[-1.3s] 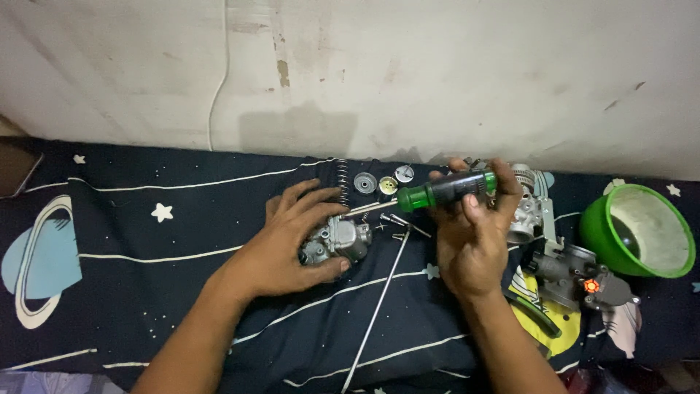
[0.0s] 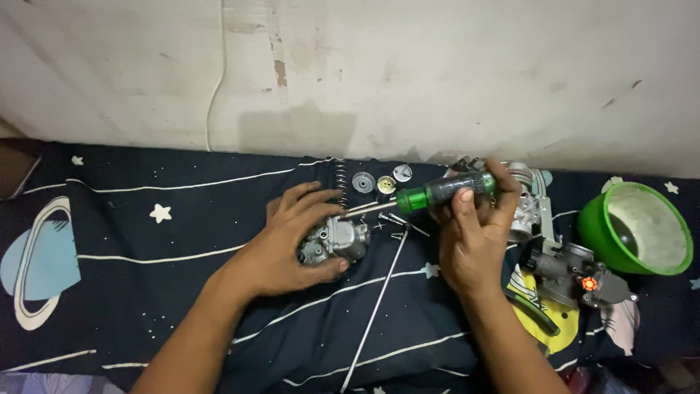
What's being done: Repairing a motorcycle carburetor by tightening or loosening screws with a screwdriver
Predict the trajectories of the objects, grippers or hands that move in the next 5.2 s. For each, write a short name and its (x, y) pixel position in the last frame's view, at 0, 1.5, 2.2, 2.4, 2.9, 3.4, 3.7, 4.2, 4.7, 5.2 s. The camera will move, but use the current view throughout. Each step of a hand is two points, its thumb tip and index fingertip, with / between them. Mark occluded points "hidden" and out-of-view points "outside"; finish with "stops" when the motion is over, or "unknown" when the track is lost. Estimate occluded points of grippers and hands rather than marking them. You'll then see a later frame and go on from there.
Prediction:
green and black handled screwdriver: (421, 196) (415, 198) (416, 199) (415, 204) (394, 233) (391, 231) (383, 230) (385, 227) (388, 230) (446, 257)
left hand: (344, 272)/(343, 218) (342, 269)/(341, 216) (343, 274)/(344, 224) (338, 280)/(343, 224) (341, 279)/(345, 216) (353, 276)/(343, 231) (353, 277)/(342, 235) (352, 275)/(343, 237) (352, 275)/(342, 231) (355, 277)/(341, 225)
right hand: (468, 191)/(494, 166) (467, 189)/(494, 170) (465, 194)/(497, 171) (459, 198)/(499, 167) (449, 256)/(435, 226) (441, 261)/(422, 226) (436, 260)/(420, 224) (435, 245)/(416, 216) (435, 249)/(416, 219) (450, 274)/(449, 235)

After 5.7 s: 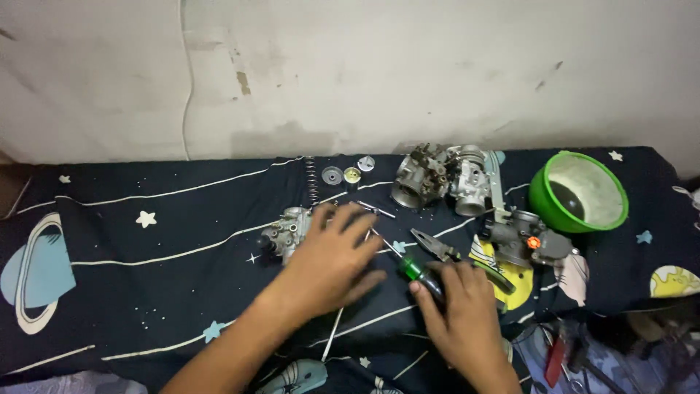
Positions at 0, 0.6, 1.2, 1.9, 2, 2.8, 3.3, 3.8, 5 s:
green and black handled screwdriver: (411, 268) (438, 270) (422, 267) (422, 267) (422, 267) (422, 267) (422, 267) (422, 267) (429, 265)
small silver carburetor: (293, 233) (293, 233) (293, 233) (325, 228) (324, 228) (301, 230) stops
left hand: (381, 277)/(377, 242) (396, 291)/(387, 269) (372, 270)/(373, 246) (346, 240)/(340, 211) (344, 242)/(339, 208) (314, 261)/(308, 205) (316, 260)/(307, 205) (314, 262)/(309, 205) (391, 277)/(386, 242)
right hand: (415, 288)/(426, 268) (427, 284)/(443, 264) (386, 241)/(386, 228) (365, 222)/(374, 206) (366, 222)/(374, 204) (317, 240)/(313, 233) (315, 237)/(309, 235) (313, 233)/(309, 233) (417, 285)/(433, 260)

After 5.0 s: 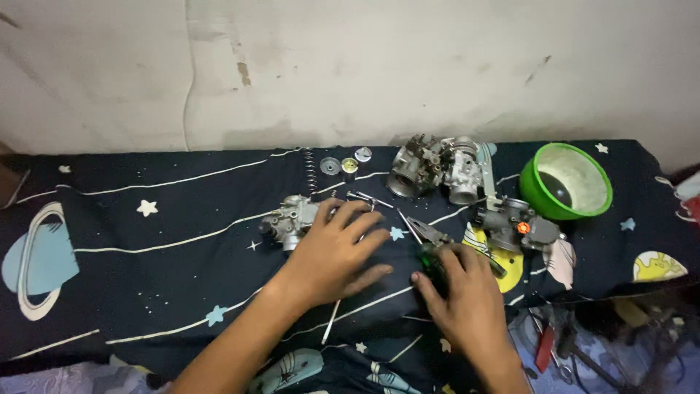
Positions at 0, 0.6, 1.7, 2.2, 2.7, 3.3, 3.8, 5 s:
green and black handled screwdriver: (429, 257) (431, 250) (371, 236) (362, 217) (364, 219) (361, 216) (361, 218) (365, 223)
left hand: (391, 269)/(385, 235) (390, 264)/(389, 235) (319, 238)/(302, 188) (324, 247)/(300, 191) (327, 248)/(301, 191) (325, 246)/(300, 192) stops
right hand: (415, 278)/(431, 253) (435, 268)/(438, 247) (393, 259)/(385, 226) (395, 234)/(388, 208) (403, 213)/(392, 204) (400, 230)/(389, 205) (402, 213)/(391, 204) (402, 247)/(397, 213)

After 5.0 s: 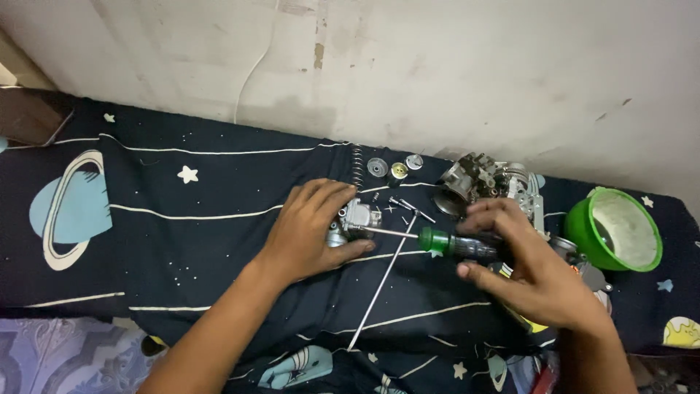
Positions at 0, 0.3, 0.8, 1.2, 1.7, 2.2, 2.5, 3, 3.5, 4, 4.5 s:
left hand: (372, 248)/(355, 191) (371, 247)/(356, 191) (368, 240)/(356, 192) (367, 236)/(356, 192) stops
right hand: (460, 271)/(459, 234) (465, 255)/(452, 227) (466, 255)/(460, 222) (469, 258)/(472, 238) (463, 268)/(464, 234) (466, 251)/(448, 224) (467, 246)/(450, 223) (461, 263)/(449, 231) (472, 242)/(453, 225) (453, 260)/(453, 235) (459, 246)/(446, 218)

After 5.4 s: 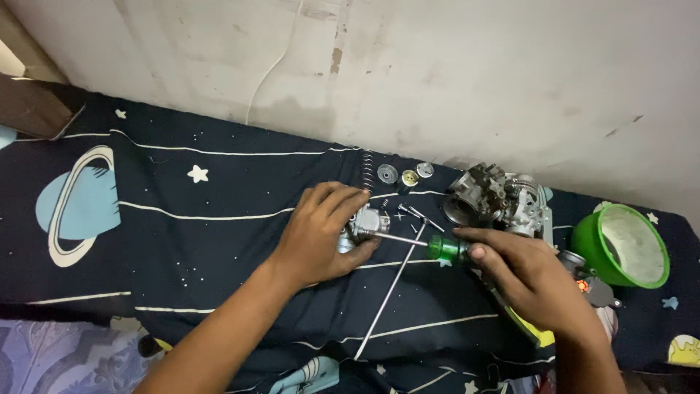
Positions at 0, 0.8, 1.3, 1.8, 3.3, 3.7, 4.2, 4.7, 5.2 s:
right hand: (475, 250)/(455, 233) (475, 251)/(455, 231) (462, 266)/(460, 239) (473, 239)/(455, 230) (465, 253)/(452, 236) (459, 257)/(456, 239) (456, 263)/(454, 239) (447, 274)/(459, 235) (453, 267)/(457, 240)

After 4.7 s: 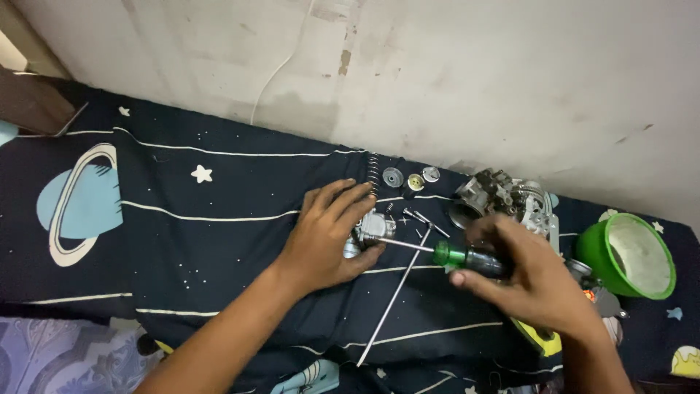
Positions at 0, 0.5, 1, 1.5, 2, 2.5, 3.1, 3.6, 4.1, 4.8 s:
right hand: (453, 282)/(466, 243) (460, 276)/(464, 247) (457, 273)/(460, 236) (461, 277)/(461, 241) (464, 250)/(448, 244) (463, 278)/(469, 248) (469, 247)/(457, 240) (461, 279)/(474, 250) (471, 256)/(459, 241) (467, 275)/(472, 245)

